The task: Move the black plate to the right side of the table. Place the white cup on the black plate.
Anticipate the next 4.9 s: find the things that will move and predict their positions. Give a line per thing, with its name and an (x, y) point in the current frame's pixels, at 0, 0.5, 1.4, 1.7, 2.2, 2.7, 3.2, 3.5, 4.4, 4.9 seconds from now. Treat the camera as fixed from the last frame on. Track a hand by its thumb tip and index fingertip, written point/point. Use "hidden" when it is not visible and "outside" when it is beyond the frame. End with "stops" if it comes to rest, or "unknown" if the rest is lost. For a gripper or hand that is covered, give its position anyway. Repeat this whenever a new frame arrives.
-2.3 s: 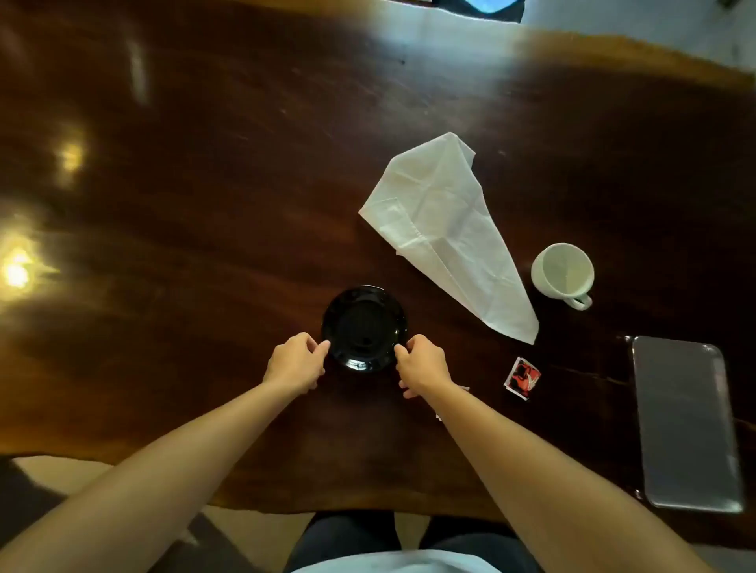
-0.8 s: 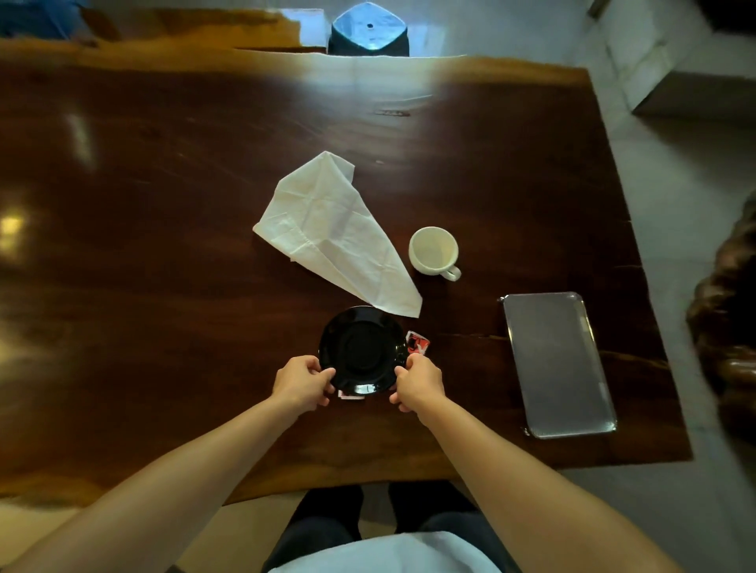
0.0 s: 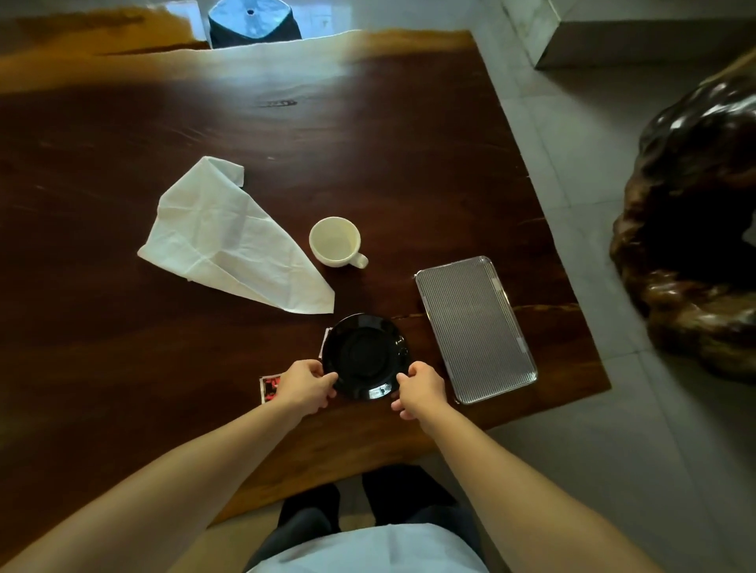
black plate: (365, 356) (389, 360) (392, 353) stops
left hand: (335, 372)/(332, 376) (361, 371)/(355, 371) (367, 365)/(360, 364) (368, 367)/(363, 370) (368, 367)/(364, 370) (369, 367)/(356, 368) (363, 344)/(357, 342) (347, 321)/(343, 324) (324, 266)/(310, 257) (335, 269)/(315, 241)
right hand: (405, 376)/(412, 364) (427, 379)/(430, 377) (433, 371)/(436, 366) (436, 373)/(438, 365) (438, 376)/(437, 368) (441, 363)/(440, 371) (428, 326)/(424, 327) (407, 307)/(404, 305) (376, 251)/(367, 235) (351, 256)/(341, 221)

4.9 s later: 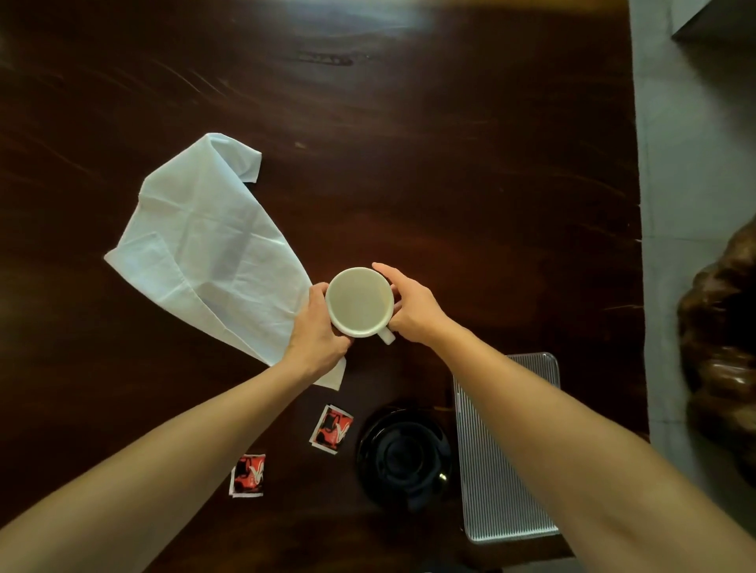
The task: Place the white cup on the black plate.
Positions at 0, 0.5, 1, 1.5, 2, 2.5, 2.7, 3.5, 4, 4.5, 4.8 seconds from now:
white cup: (360, 302) (359, 309) (376, 338) (424, 422) (442, 488) (429, 507) (423, 499) (412, 477) (413, 476) (407, 474) (407, 474)
left hand: (354, 337)/(336, 292) (366, 342)/(346, 291) (378, 375)/(364, 310) (421, 458)/(407, 384) (437, 520)/(421, 448) (422, 537)/(412, 465) (419, 533)/(407, 461) (407, 507)/(397, 443) (406, 506)/(395, 439) (384, 508)/(378, 432) (379, 506)/(366, 458)
right hand: (379, 322)/(377, 265) (365, 332)/(376, 274) (374, 365)/(399, 301) (416, 448)/(442, 382) (443, 511)/(457, 444) (423, 540)/(448, 460) (417, 530)/(442, 453) (415, 505)/(431, 441) (419, 506)/(434, 441) (435, 507)/(442, 435) (470, 500)/(462, 470)

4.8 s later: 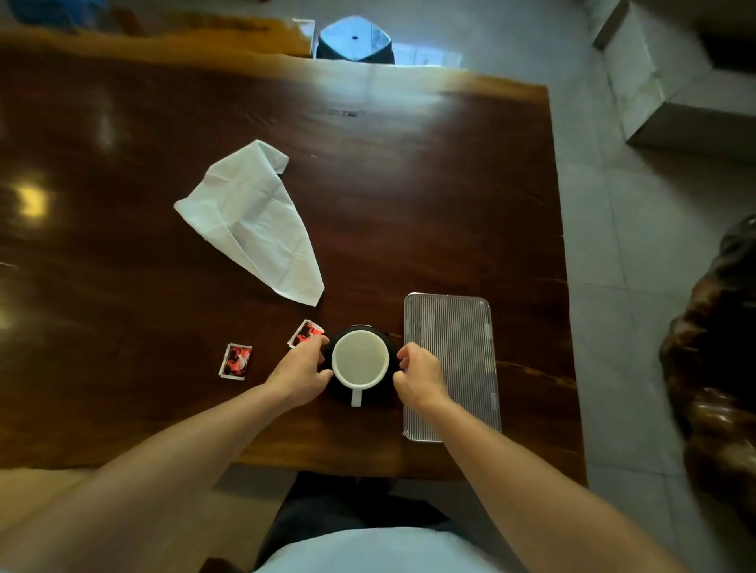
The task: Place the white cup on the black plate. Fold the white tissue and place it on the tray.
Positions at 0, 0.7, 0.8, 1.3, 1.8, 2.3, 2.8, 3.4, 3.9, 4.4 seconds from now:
white tissue: (253, 220) (253, 220) (253, 220) (253, 220) (253, 220) (248, 232) (204, 197) (167, 163) (141, 103) (145, 119)
left hand: (331, 370)/(327, 339) (324, 356)/(319, 355) (317, 359)/(312, 358) (251, 324)/(250, 327) (191, 246)/(210, 241) (206, 270)/(223, 266) (137, 190)/(143, 193) outside outside outside
right hand: (402, 373)/(399, 356) (368, 347)/(365, 347) (359, 348)/(357, 348) (291, 314)/(292, 318) (228, 265)/(245, 252) (231, 279)/(231, 280) (217, 201)/(209, 199) (197, 55)/(199, 61) outside (253, 96)/(248, 96)

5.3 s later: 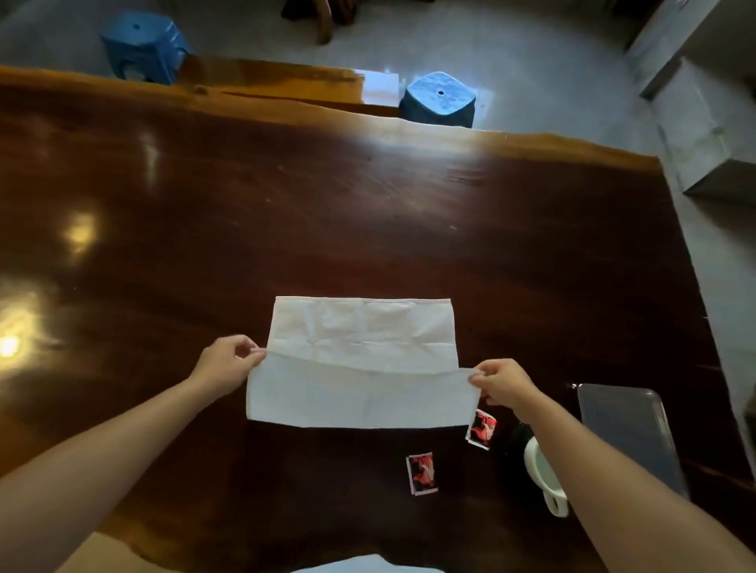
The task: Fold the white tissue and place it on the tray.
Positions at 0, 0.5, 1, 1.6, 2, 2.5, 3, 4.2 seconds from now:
white tissue: (360, 364) (364, 353) (361, 351) (367, 350) (366, 347) (364, 352) (364, 350) (357, 337)
left hand: (263, 352)/(259, 359) (273, 306)/(276, 310) (268, 297)/(269, 303) (277, 308)/(262, 313) (313, 358)/(302, 329) (315, 375)/(304, 332) (317, 375)/(304, 331) (317, 385)/(292, 347)
right hand: (472, 379)/(469, 383) (460, 314)/(456, 318) (449, 292)/(449, 302) (456, 292)/(469, 294) (332, 342)/(339, 316) (418, 344)/(425, 318) (430, 335)/(462, 314) (357, 367)/(393, 340)

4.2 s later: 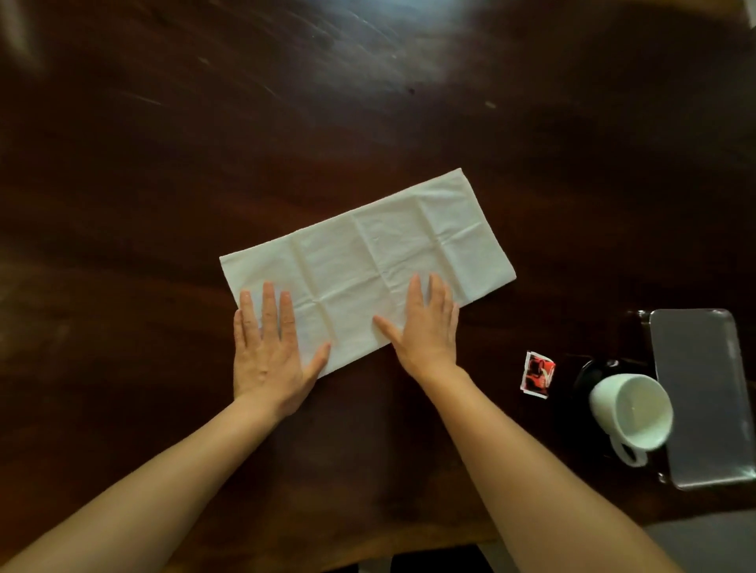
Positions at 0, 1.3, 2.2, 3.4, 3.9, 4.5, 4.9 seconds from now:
white tissue: (366, 269) (386, 256) (398, 298) (366, 320) (374, 324) (369, 325) (368, 328)
left hand: (326, 344)/(282, 294) (331, 230)/(328, 223) (302, 253)/(298, 254) (286, 351)/(292, 341) (344, 318)/(344, 273) (343, 333)/(335, 275) (341, 339)/(325, 280)
right hand: (377, 313)/(421, 272) (439, 262)/(444, 258) (502, 264)/(499, 264) (437, 357)/(432, 354) (340, 308)/(354, 271) (390, 323)/(420, 285) (396, 325)/(419, 285)

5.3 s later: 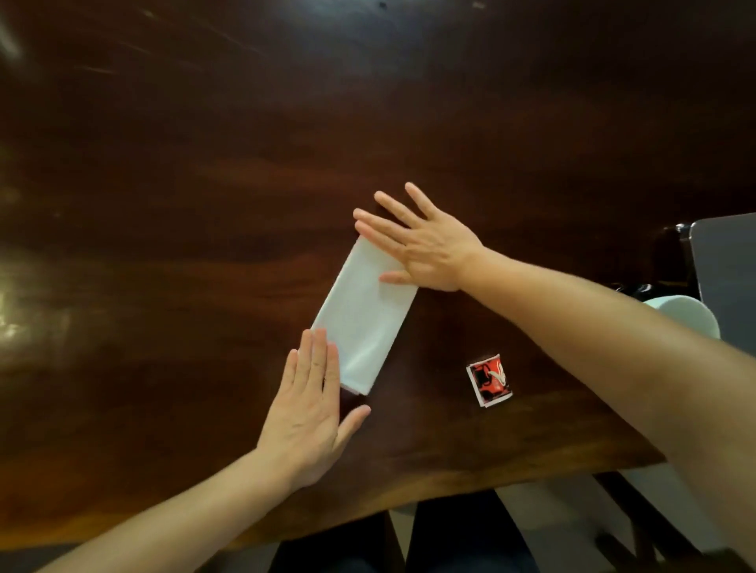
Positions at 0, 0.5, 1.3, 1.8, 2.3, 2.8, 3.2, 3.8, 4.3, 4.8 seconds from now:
white tissue: (366, 310) (368, 311) (367, 314) (373, 353) (377, 352) (368, 354) (370, 357) (416, 327) (687, 269) outside
left hand: (365, 403)/(331, 343) (394, 451)/(372, 412) (374, 388)/(360, 331) (325, 392)/(339, 365) (369, 365)/(361, 315) (366, 387)/(352, 321) (355, 366)/(352, 314) (385, 305)/(387, 328) (705, 233)/(648, 272) outside
right hand: (380, 273)/(363, 216) (355, 247)/(360, 197) (385, 254)/(378, 252) (400, 379)/(390, 369) (385, 386)/(380, 356) (364, 362)/(380, 311) (364, 366)/(378, 307) (431, 295)/(431, 292) outside/(694, 234) outside

